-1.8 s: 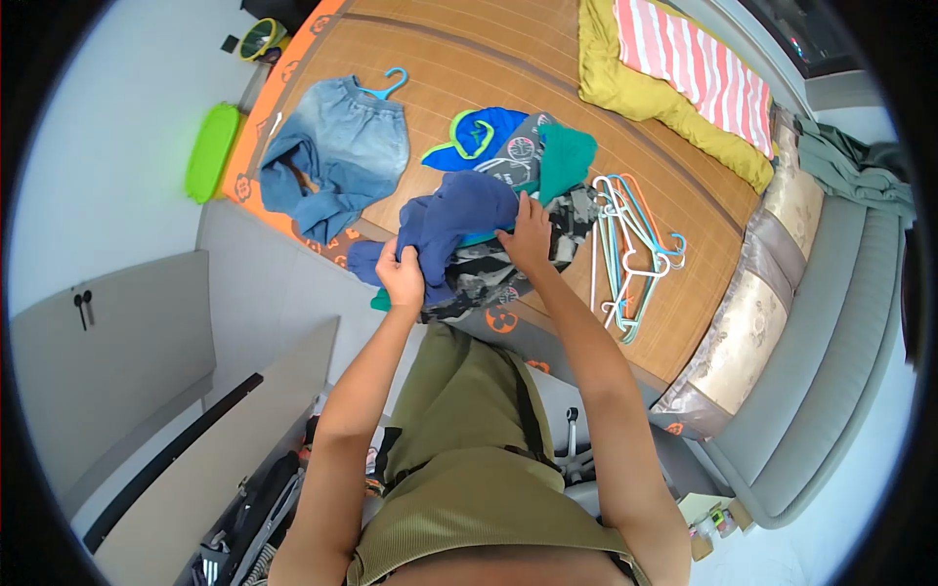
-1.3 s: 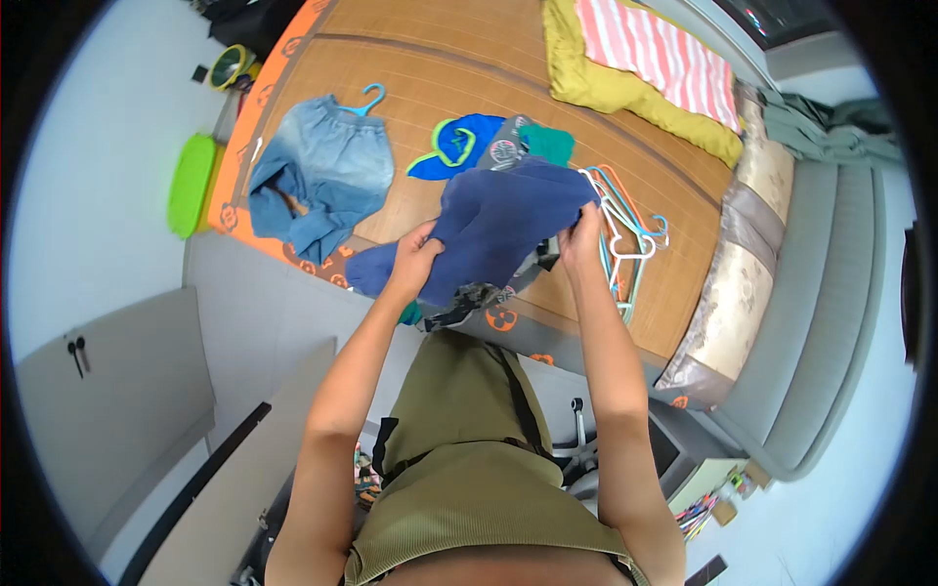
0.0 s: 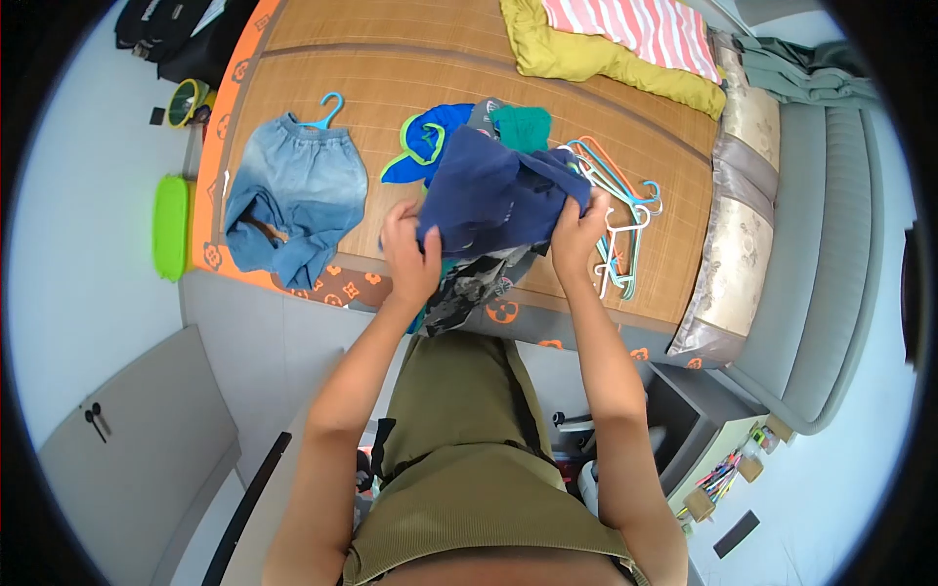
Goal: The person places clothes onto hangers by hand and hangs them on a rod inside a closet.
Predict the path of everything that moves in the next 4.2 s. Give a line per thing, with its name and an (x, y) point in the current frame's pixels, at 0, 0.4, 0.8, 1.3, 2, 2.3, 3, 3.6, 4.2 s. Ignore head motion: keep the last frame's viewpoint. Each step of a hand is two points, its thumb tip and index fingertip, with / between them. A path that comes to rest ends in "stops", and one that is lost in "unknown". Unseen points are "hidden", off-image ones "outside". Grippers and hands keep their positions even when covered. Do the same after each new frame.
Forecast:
navy blue pants: (491, 198) (493, 225) (482, 246) (481, 269) (474, 260) (479, 268) (499, 256) (512, 251) (507, 275)
white plastic hanger: (619, 217) (619, 217) (619, 217) (619, 217) (619, 217) (619, 217) (619, 217) (614, 214) (588, 244)
left hand: (430, 224)/(421, 219) (474, 271)/(469, 262) (469, 301)/(459, 293) (492, 222)/(497, 214) (475, 292)/(476, 286) (481, 300)/(479, 293) (532, 254)/(539, 239) (566, 242)/(571, 229) (483, 231)/(479, 226)
right hand: (568, 196)/(577, 193) (542, 246)/(543, 238) (515, 278)/(513, 263) (505, 281)/(503, 273) (502, 277)/(502, 274) (517, 266)/(522, 248) (575, 235)/(576, 229) (631, 228)/(618, 232) (593, 221)/(593, 226)

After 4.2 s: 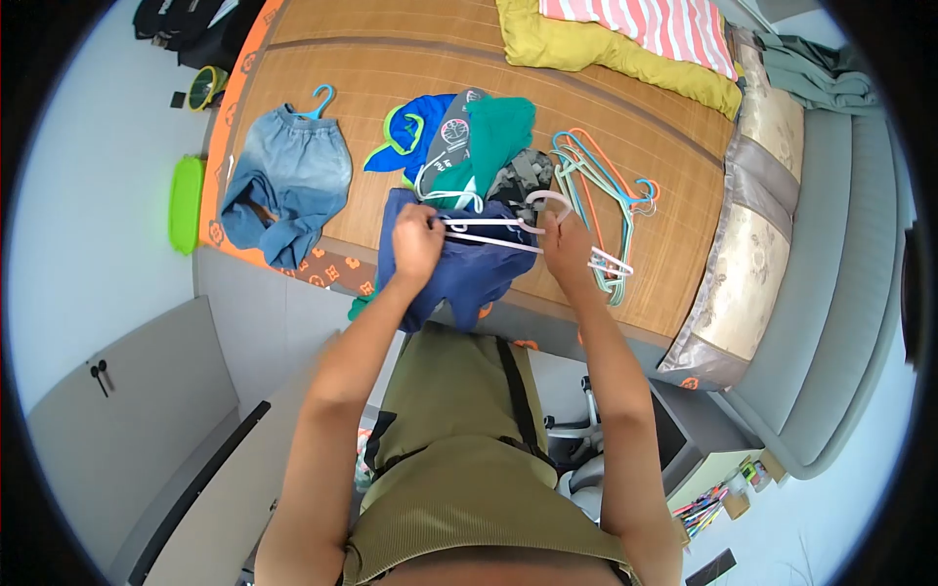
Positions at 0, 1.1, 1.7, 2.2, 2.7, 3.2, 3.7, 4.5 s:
navy blue pants: (457, 267) (404, 281) (359, 296) (356, 327) (356, 332) (369, 304) (376, 298) (367, 328)
white plastic hanger: (528, 237) (519, 259) (489, 237) (434, 257) (412, 245) (390, 219) (378, 223) (379, 258)
left hand: (435, 220)/(431, 216) (370, 228)/(384, 251) (309, 252)/(309, 243) (389, 256)/(373, 247) (400, 242)/(391, 223) (363, 219)/(353, 222) (347, 223)/(342, 230) (385, 236)/(371, 235)
right hand: (549, 214)/(552, 220) (552, 219)/(541, 242) (528, 193)/(525, 213) (432, 223)/(440, 229) (400, 229)/(411, 212) (444, 247)/(440, 234) (433, 257)/(431, 233) (415, 274)/(406, 251)

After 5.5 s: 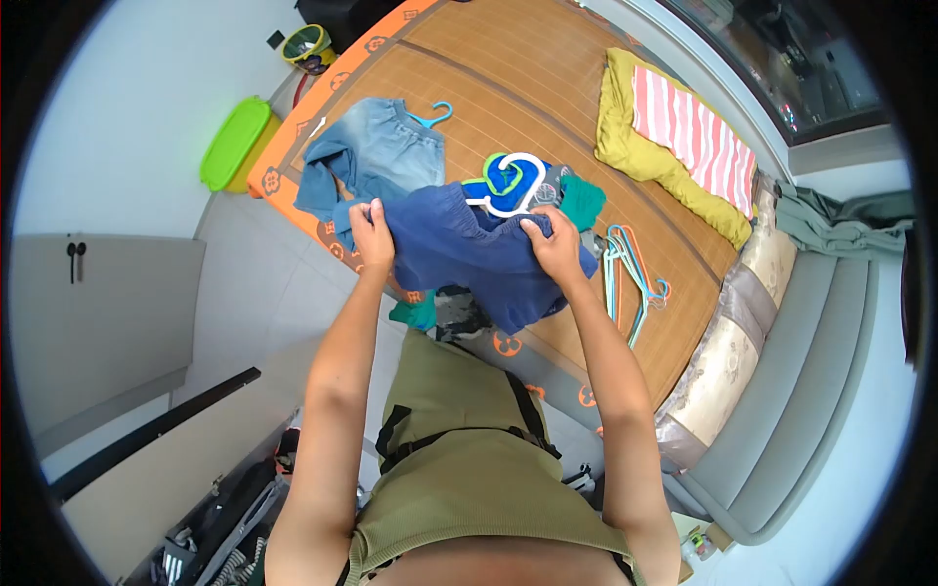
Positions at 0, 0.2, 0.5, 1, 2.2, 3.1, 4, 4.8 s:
navy blue pants: (469, 253) (433, 211) (379, 180) (381, 166) (383, 175) stops
white plastic hanger: (506, 202) (474, 153) (414, 118) (419, 114) stops
black and grey camouflage shirt: (462, 312) (462, 312) (462, 312) (462, 312) (547, 279) (524, 265) (513, 291) (546, 286)
left hand: (381, 201)/(374, 208) (376, 200)/(369, 197) (314, 170)/(304, 170) (342, 148)/(337, 131) (541, 301)/(551, 271) (502, 263)/(502, 249) (510, 273)/(505, 264) (606, 312)/(613, 305)
right hand: (524, 221)/(533, 215) (474, 164)/(484, 161) (411, 127)/(419, 129) (423, 130)/(434, 124) (572, 283)/(574, 279) (538, 281)/(549, 273) (532, 293)/(543, 280) (641, 320)/(651, 316)

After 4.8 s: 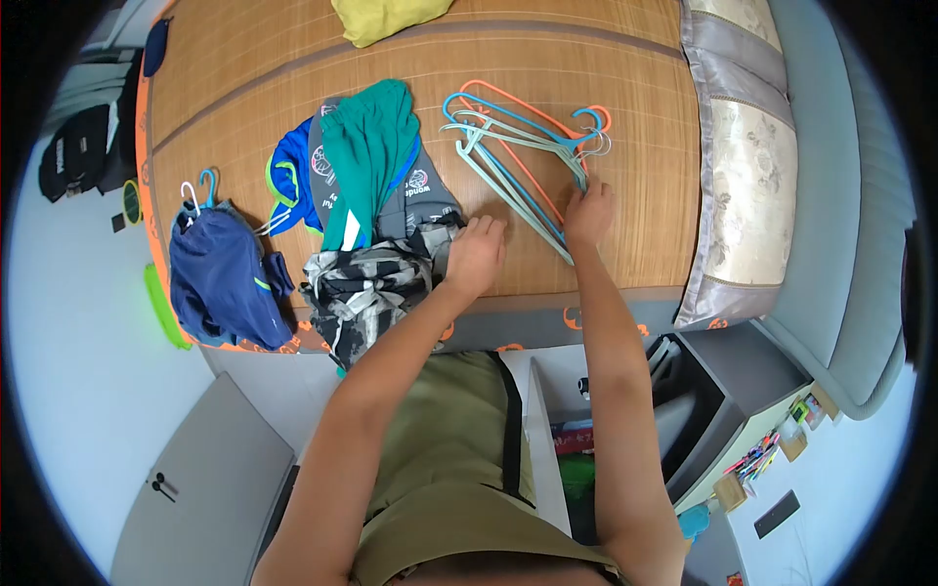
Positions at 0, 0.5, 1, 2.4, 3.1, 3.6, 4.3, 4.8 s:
black and grey camouflage shirt: (378, 290) (365, 301) (364, 320) (310, 390) (297, 397) (306, 388) (314, 376) (313, 373)
mint green hanger with wire hook: (528, 183) (472, 211) (390, 293) (283, 368) (248, 363) (260, 349) (267, 334) (264, 325)
left hand: (499, 242)/(502, 225) (416, 271)/(415, 253) (317, 291)/(314, 291) (209, 392)/(214, 376) (208, 368)/(210, 362) (212, 359)/(205, 355) (224, 346)/(222, 338) (214, 343)/(207, 339)
right hand: (581, 193)/(592, 179) (488, 220)/(491, 211) (415, 269)/(426, 269) (358, 292)/(361, 277) (345, 300)/(330, 291) (377, 286)/(368, 279) (364, 252)/(363, 246) (393, 262)/(389, 255)

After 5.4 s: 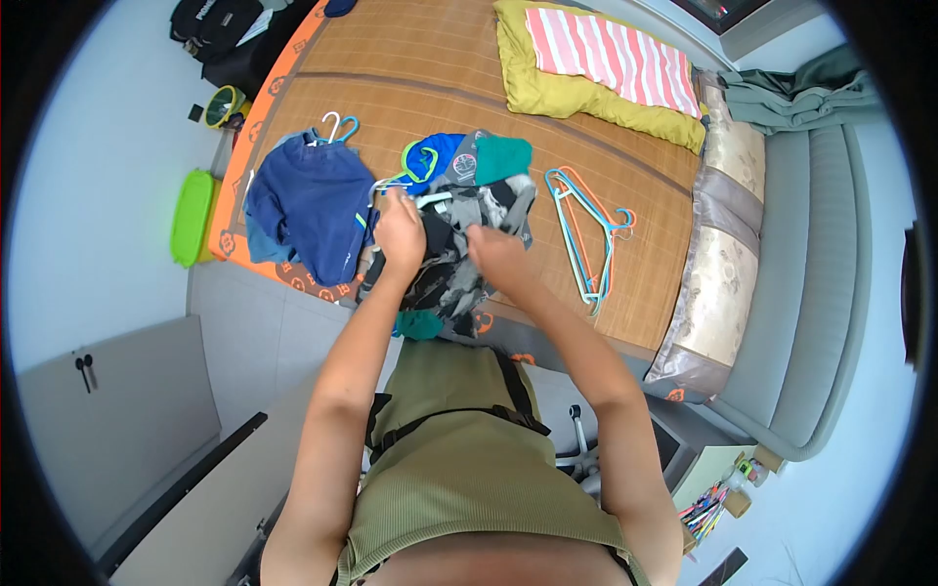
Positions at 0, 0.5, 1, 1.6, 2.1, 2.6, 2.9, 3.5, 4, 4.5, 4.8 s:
black and grey camouflage shirt: (454, 256) (453, 267) (450, 264) (442, 245) (346, 218) (317, 210) stops
mint green hanger with wire hook: (432, 199) (456, 214) (462, 202) (452, 163) (347, 139) (323, 140) stops
teal green pants: (501, 158) (501, 158) (501, 158) (501, 158) (501, 158) (501, 158) (501, 158) (400, 188) (478, 167) (433, 190) (423, 192)
left hand: (407, 197)/(401, 194) (448, 195)/(440, 197) (413, 198)/(403, 201) (358, 221)/(309, 220) (285, 236)/(282, 234) (258, 207)/(249, 204) (263, 197)/(249, 190) (392, 211)/(391, 191) (490, 228)/(484, 225) (367, 217)/(354, 221) (401, 240)/(386, 215)
right hand: (471, 241)/(481, 242) (467, 224)/(463, 199) (488, 214)/(494, 202) (500, 199)/(502, 188) (357, 161)/(365, 159) (330, 154)/(339, 154) (337, 153)/(343, 150) (469, 196)/(481, 184) (503, 204)/(503, 200) (488, 239)/(494, 231) (458, 238)/(468, 235)

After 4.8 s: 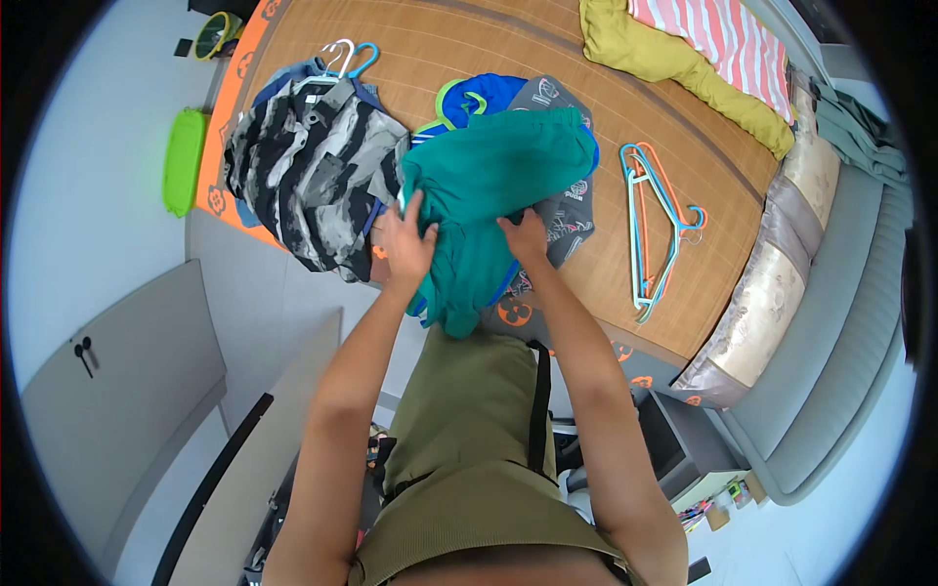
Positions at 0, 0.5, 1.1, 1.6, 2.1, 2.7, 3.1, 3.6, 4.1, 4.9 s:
teal green pants: (481, 198) (520, 200) (516, 211) (508, 250) (509, 269) (515, 271) (511, 261) (513, 261) (507, 265) (522, 273)
pale green hanger with wire hook: (654, 234) (654, 234) (654, 234) (654, 234) (654, 234) (654, 234) (649, 235) (635, 236) (610, 234) (604, 247)
left hand: (432, 226)/(414, 191) (463, 211)/(466, 193) (488, 226)/(491, 216) (501, 277)/(498, 265) (519, 224)/(524, 219) (522, 242)/(529, 227) (620, 249)/(626, 241) (610, 257)/(619, 246) (585, 262)/(598, 249) (500, 213)/(496, 204)
right hand: (505, 219)/(518, 215) (610, 245)/(611, 256) (591, 249)/(592, 258) (566, 231)/(573, 215) (547, 255)/(548, 252) (564, 241)/(563, 225) (670, 248)/(681, 244) (662, 248)/(668, 241) (639, 250)/(647, 249) (631, 238)/(631, 240)

